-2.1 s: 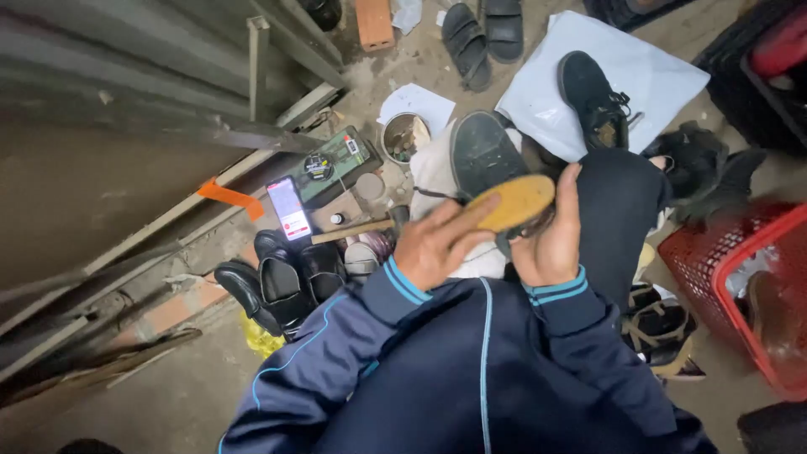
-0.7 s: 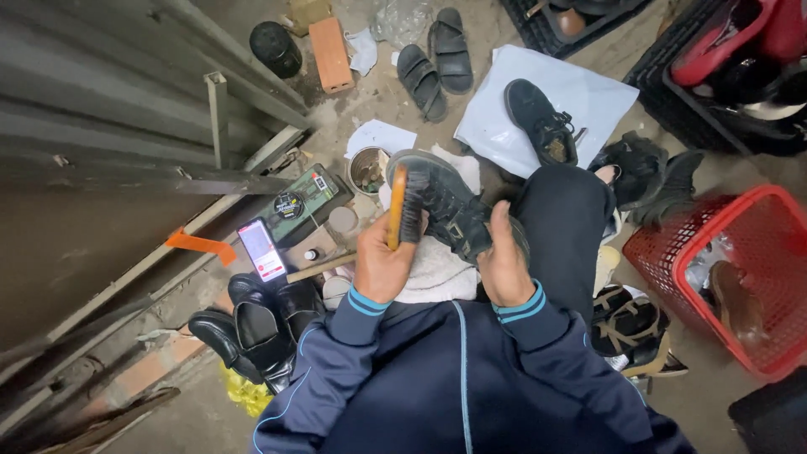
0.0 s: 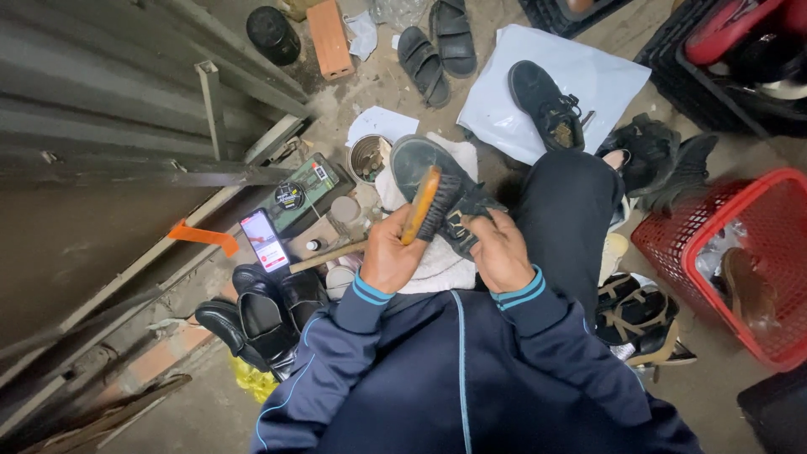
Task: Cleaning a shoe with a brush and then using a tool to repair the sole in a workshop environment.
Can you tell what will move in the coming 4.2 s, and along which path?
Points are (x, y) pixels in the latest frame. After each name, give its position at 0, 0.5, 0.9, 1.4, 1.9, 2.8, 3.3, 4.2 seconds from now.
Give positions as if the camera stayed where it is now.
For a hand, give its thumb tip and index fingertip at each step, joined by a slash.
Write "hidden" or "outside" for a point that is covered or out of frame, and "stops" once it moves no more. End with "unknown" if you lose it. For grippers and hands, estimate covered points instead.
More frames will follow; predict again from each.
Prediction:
wooden shoe brush: (425, 207) (425, 215) (451, 211) (418, 191) (426, 204) (360, 193) (363, 183) (378, 199)
black lace-up sneaker: (451, 198) (447, 202) (442, 203) (444, 205) (436, 206) (428, 205) (430, 212) (433, 211)
left hand: (428, 223)/(427, 228) (426, 237)/(427, 226) (430, 229)/(426, 221) (427, 231)/(425, 228) (428, 233)/(426, 233) (409, 219)/(403, 208) (397, 217)/(395, 217) (411, 224)/(372, 182)
right hand: (464, 216)/(460, 226) (437, 209)/(429, 223) (433, 226)/(431, 221) (437, 226)/(427, 227) (436, 232)/(429, 218) (436, 227)/(432, 232) (425, 232)/(421, 226) (414, 244)/(413, 228)

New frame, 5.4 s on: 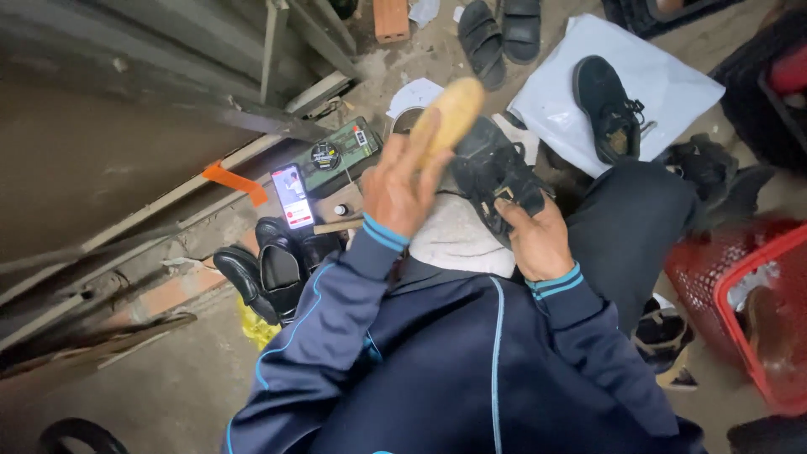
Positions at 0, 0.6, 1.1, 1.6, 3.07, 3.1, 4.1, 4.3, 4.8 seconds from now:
wooden shoe brush: (448, 121) (499, 138) (482, 98) (521, 170) (492, 150) (483, 135) (502, 165) (466, 123) (462, 134)
black lace-up sneaker: (496, 174) (524, 177) (527, 168) (535, 176) (525, 174) (523, 172) (518, 174) (516, 168) (513, 177)
left hand: (446, 154)/(437, 117) (482, 161)/(484, 132) (478, 130)/(478, 91) (500, 198)/(509, 175) (488, 179)/(485, 155) (481, 164)/(474, 145) (480, 204)/(483, 183) (458, 158)/(455, 122) (484, 180)/(447, 115)
right hand: (498, 192)/(496, 184) (523, 188)/(515, 191) (534, 190)/(532, 182) (534, 192)/(534, 181) (532, 181)/(525, 186) (530, 183)/(524, 190) (525, 180)/(516, 175) (522, 179)/(519, 166) (506, 201)/(503, 189)

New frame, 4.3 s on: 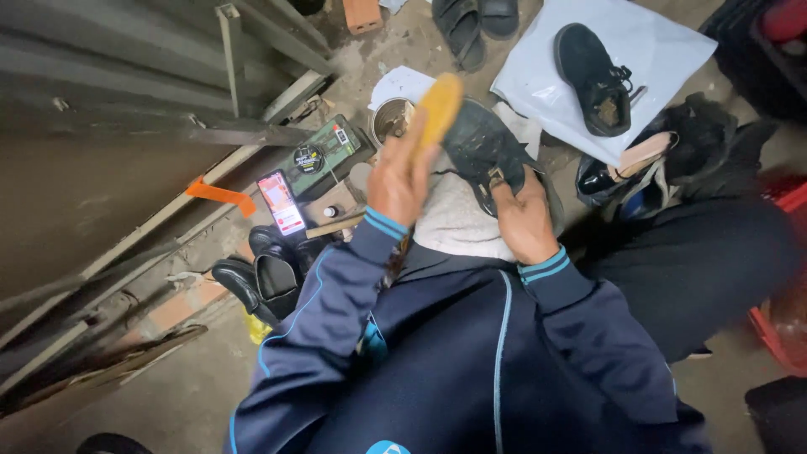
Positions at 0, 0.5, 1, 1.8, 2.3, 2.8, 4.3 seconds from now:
wooden shoe brush: (436, 116) (429, 130) (465, 162) (423, 205) (496, 181) (477, 168) (479, 161)
black lace-up sneaker: (492, 158) (489, 167) (493, 177) (489, 171) (471, 185) (477, 197) (466, 190)
left hand: (432, 152)/(425, 116) (458, 175)/(412, 112) (471, 192)/(464, 196) (426, 225)/(424, 227) (470, 217)/(466, 185) (460, 207)/(453, 179) (464, 200)/(462, 187)
right hand: (498, 169)/(496, 154) (483, 193)/(481, 180) (477, 202)/(470, 189) (496, 191)/(487, 180) (498, 194)/(478, 178) (499, 183)/(503, 179) (500, 174)/(498, 177)

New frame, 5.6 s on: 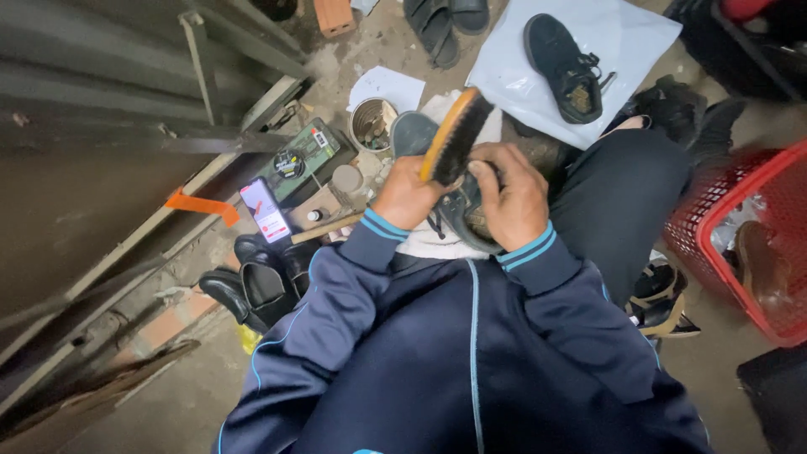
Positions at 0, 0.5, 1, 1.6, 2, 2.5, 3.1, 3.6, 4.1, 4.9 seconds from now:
wooden shoe brush: (454, 136) (447, 156) (308, 173) (424, 172) (391, 156) (388, 158) (373, 153) (385, 158) (397, 154) (410, 150)
black lace-up sneaker: (451, 183) (454, 185) (446, 177) (446, 182) (442, 177) (442, 179) (430, 175) stops
left hand: (449, 186)/(450, 177) (458, 194)/(446, 198) (342, 184)/(351, 196) (453, 208)/(415, 203) (403, 178)/(401, 180) (402, 180)/(401, 182) (381, 173)/(377, 180) (387, 193)/(384, 186) (397, 184)/(394, 179) (408, 172)/(402, 176)
right hand: (477, 162)/(471, 156) (477, 163)/(476, 159) (482, 169)/(478, 154) (462, 156)/(453, 154) (476, 171)/(444, 134) (453, 175)/(461, 176) (543, 174)/(534, 176) (445, 183)/(446, 184) (534, 168)/(538, 163) (425, 168)/(436, 177)

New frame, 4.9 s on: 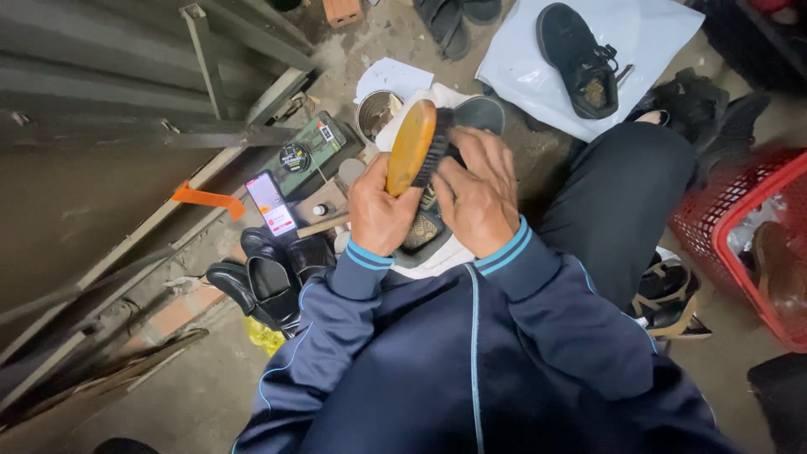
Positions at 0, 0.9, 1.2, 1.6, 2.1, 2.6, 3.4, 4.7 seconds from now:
left hand: (414, 171)/(407, 175) (421, 175)/(417, 162) (419, 176)/(414, 167) (419, 180)/(415, 163) (415, 181)/(412, 170) (411, 177)/(411, 177) (417, 167)/(421, 162) (416, 166)/(419, 165)
right hand: (431, 169)/(442, 177) (443, 170)/(446, 174) (438, 169)/(442, 172) (440, 168)/(441, 165) (439, 173)/(429, 159) (449, 170)/(447, 170) (437, 187)/(440, 165) (429, 179)/(431, 169)

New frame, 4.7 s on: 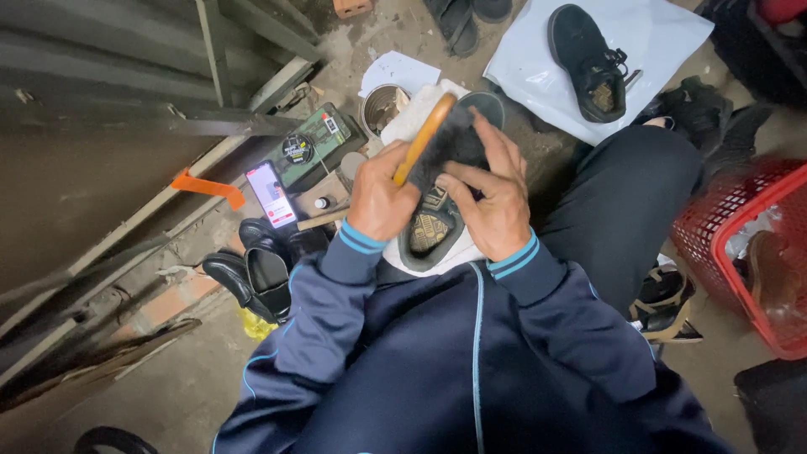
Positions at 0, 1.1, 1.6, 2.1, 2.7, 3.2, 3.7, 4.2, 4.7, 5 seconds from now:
wooden shoe brush: (430, 141) (391, 162) (391, 160) (368, 144) (362, 125) (424, 196) (422, 159) (442, 151) (476, 114) (502, 117)
black lace-up sneaker: (446, 182) (447, 178) (452, 179) (453, 169) (472, 157) (476, 134) (470, 133) (509, 137) (563, 143) (571, 133)
left hand: (428, 163)/(432, 162) (402, 181)/(403, 156) (414, 173)/(409, 159) (404, 171)/(398, 150) (419, 156)/(412, 135) (425, 222)/(423, 184) (429, 179)/(440, 131) (446, 174)/(453, 146) (464, 142)/(467, 113) (491, 153)/(494, 119)
right hand: (441, 176)/(444, 167) (458, 185)/(464, 189) (467, 187)/(476, 166) (462, 176)/(455, 177) (472, 118)/(484, 108) (447, 114)/(463, 110) (447, 108)/(465, 110) (498, 101)/(509, 104) (558, 93)/(565, 94) (571, 83)/(568, 76)

